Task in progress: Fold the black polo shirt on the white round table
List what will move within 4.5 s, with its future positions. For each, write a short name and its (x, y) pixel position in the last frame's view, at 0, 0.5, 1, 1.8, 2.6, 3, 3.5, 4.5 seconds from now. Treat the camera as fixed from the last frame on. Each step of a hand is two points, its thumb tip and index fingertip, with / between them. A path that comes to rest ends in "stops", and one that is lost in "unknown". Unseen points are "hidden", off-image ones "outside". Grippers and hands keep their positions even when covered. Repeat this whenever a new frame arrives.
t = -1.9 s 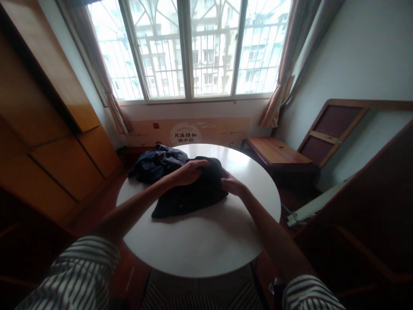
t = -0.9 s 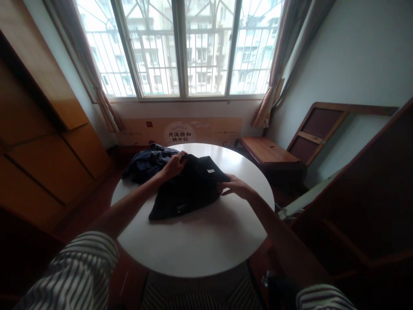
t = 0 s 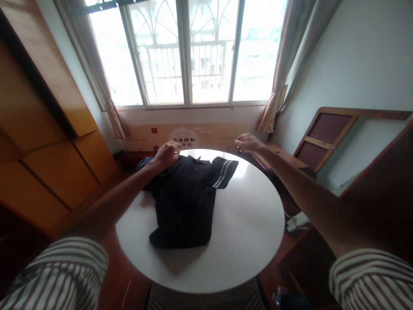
black polo shirt: (186, 201) (185, 200) (193, 195) (202, 211) (203, 193) (200, 192) (207, 211) (208, 219)
left hand: (181, 150)/(183, 150) (168, 200)/(155, 191) (155, 196)/(154, 198) unknown
right hand: (230, 141)/(237, 147) (222, 213)/(209, 203) (252, 202)/(250, 207) (221, 174)/(223, 173) (220, 232)/(222, 226) (218, 233)/(214, 235) (281, 230)/(282, 236) (210, 162)/(211, 160)

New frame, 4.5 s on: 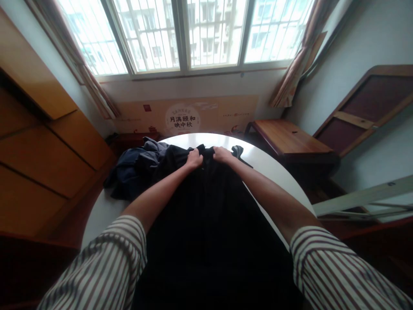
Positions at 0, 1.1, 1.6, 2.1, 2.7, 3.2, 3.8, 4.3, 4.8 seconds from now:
black polo shirt: (210, 224) (212, 238) (207, 233) (198, 220) (201, 220) (195, 215) (208, 239) (208, 240) (201, 255)
left hand: (201, 156)/(199, 151) (158, 301)/(159, 280) (173, 153)/(167, 159) (164, 148)/(166, 155) (185, 184)/(179, 160) (138, 135)/(143, 140) outside/(161, 298) outside/(155, 296) (141, 276)/(137, 279)
right hand: (213, 153)/(214, 149) outside (220, 168)/(220, 170) (193, 155)/(193, 148) (202, 157)/(199, 152) (201, 140)/(202, 136) outside outside (248, 250)/(247, 243)

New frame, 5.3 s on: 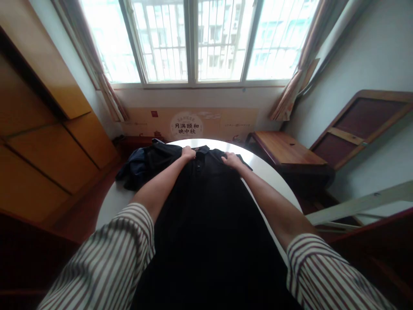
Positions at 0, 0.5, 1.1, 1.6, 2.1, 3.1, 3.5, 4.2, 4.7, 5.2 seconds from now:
black polo shirt: (206, 224) (210, 218) (211, 207) (208, 208) (203, 220) (203, 217) (203, 217) (209, 212) (206, 221) (203, 216)
left hand: (199, 153)/(196, 153) (199, 152)/(198, 149) (205, 169)/(210, 167) (132, 255)/(152, 248) (150, 200)/(149, 203) unknown
right hand: (222, 157)/(224, 155) (234, 161)/(234, 159) (232, 189)/(228, 179) (289, 285)/(262, 272) (228, 254)/(228, 251) (179, 213)/(178, 200) (176, 226)/(174, 202) (293, 298)/(263, 283) (255, 177)/(254, 178) (241, 151)/(242, 153)

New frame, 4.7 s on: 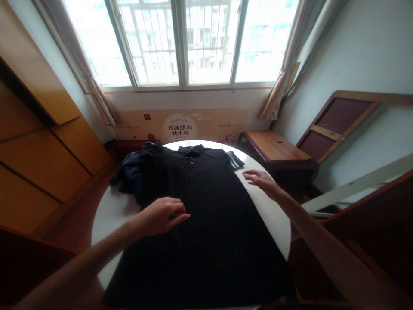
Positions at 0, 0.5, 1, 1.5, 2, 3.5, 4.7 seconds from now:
black polo shirt: (199, 217) (197, 214) (196, 214) (198, 210) (198, 207) (192, 215) (199, 205)
left hand: (188, 215)/(183, 218) (208, 196)/(208, 184) unknown
right hand: (243, 174)/(242, 175) (231, 151)/(232, 152) (218, 159)/(220, 160) (220, 150)/(220, 151) (219, 148)/(220, 147) (197, 197)/(197, 196) (224, 140)/(223, 140)

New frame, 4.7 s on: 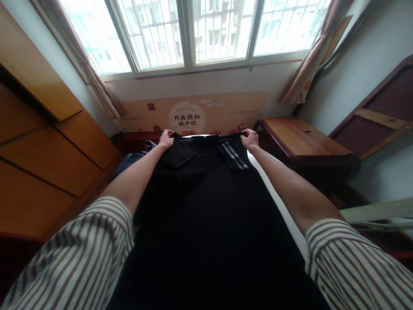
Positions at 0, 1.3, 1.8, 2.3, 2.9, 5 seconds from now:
black polo shirt: (208, 215) (216, 233) (216, 250) (212, 228) (213, 228) (210, 236)
pile of blue and grey clothes: (131, 164) (131, 164) (131, 164) (131, 164) (134, 185) (126, 185)
right hand: (240, 136)/(239, 136) outside (315, 284)/(302, 288) (233, 155)/(235, 149) (179, 181)/(178, 166) (149, 182)/(141, 164)

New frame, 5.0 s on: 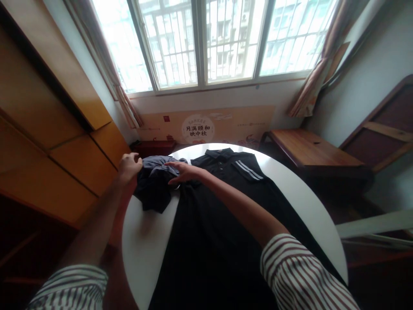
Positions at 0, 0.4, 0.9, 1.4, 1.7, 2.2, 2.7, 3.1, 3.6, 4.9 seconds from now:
left hand: (143, 160)/(142, 157) (194, 158)/(194, 156) (192, 152)/(192, 152) (196, 158)/(193, 156) (194, 157)/(193, 155) (209, 154)/(208, 151) (208, 154)/(208, 148) (215, 164)/(221, 159) (186, 305)/(196, 264) (153, 274)/(168, 246)
right hand: (176, 178)/(170, 163) (253, 157)/(253, 158) (253, 152)/(251, 150) (250, 171)/(262, 159) (265, 186)/(267, 173) (242, 151)/(240, 152) (239, 153)/(237, 150) (241, 178)/(236, 170) outside/(307, 285) outside/(298, 281)

